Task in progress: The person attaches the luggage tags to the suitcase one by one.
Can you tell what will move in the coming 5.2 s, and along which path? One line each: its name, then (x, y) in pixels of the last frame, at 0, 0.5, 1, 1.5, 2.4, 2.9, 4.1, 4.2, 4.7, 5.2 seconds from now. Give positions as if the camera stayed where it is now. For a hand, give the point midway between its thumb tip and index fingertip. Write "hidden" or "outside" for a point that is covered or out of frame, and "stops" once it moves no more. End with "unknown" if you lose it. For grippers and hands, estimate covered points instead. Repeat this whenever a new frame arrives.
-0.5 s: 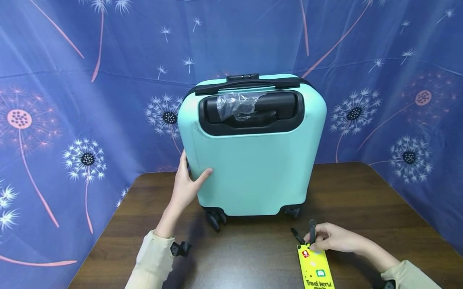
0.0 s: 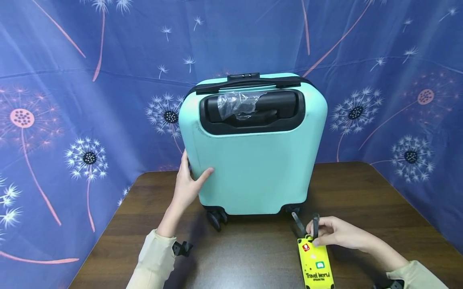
yellow luggage tag with black strap: (315, 262) (317, 247) (322, 234) (326, 221) (326, 184) (325, 154) (298, 117) (296, 116) (289, 113) (284, 108)
right hand: (318, 241) (322, 231) (331, 218) (339, 202) (343, 163) (340, 125) (294, 82) (291, 82) (282, 81) (276, 77)

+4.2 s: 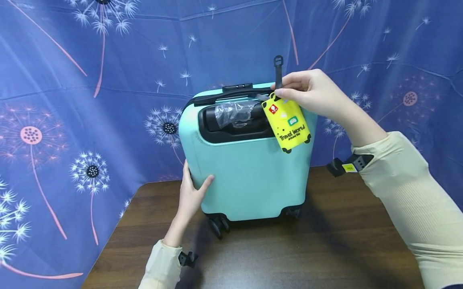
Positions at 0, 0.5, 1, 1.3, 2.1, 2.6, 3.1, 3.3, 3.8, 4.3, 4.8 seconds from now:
yellow luggage tag with black strap: (287, 122) (280, 119) (275, 115) (271, 110) (266, 109) (264, 110) (262, 110) (262, 111) (262, 113) stops
right hand: (281, 91) (273, 90) (268, 86) (262, 83) (258, 84) (258, 85) (258, 86) stops

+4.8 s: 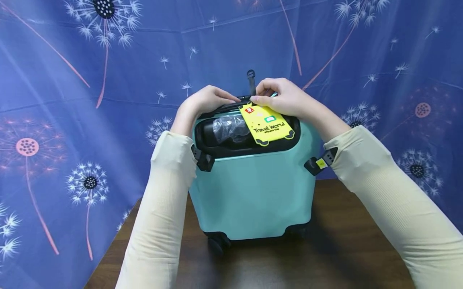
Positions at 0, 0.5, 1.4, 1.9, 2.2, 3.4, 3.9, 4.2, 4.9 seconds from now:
left hand: (242, 100) (238, 101) (240, 99) (237, 101) (238, 101) (231, 85) (236, 80) (242, 86) (240, 85)
right hand: (258, 98) (258, 97) (255, 96) (254, 95) (255, 95) (254, 95) (252, 90) stops

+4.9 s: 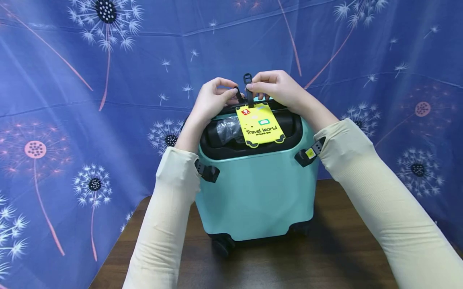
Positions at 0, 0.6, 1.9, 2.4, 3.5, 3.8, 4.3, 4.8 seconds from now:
left hand: (241, 86) (246, 95) (247, 95) (250, 96) (243, 93) (244, 93) (249, 91) (250, 95)

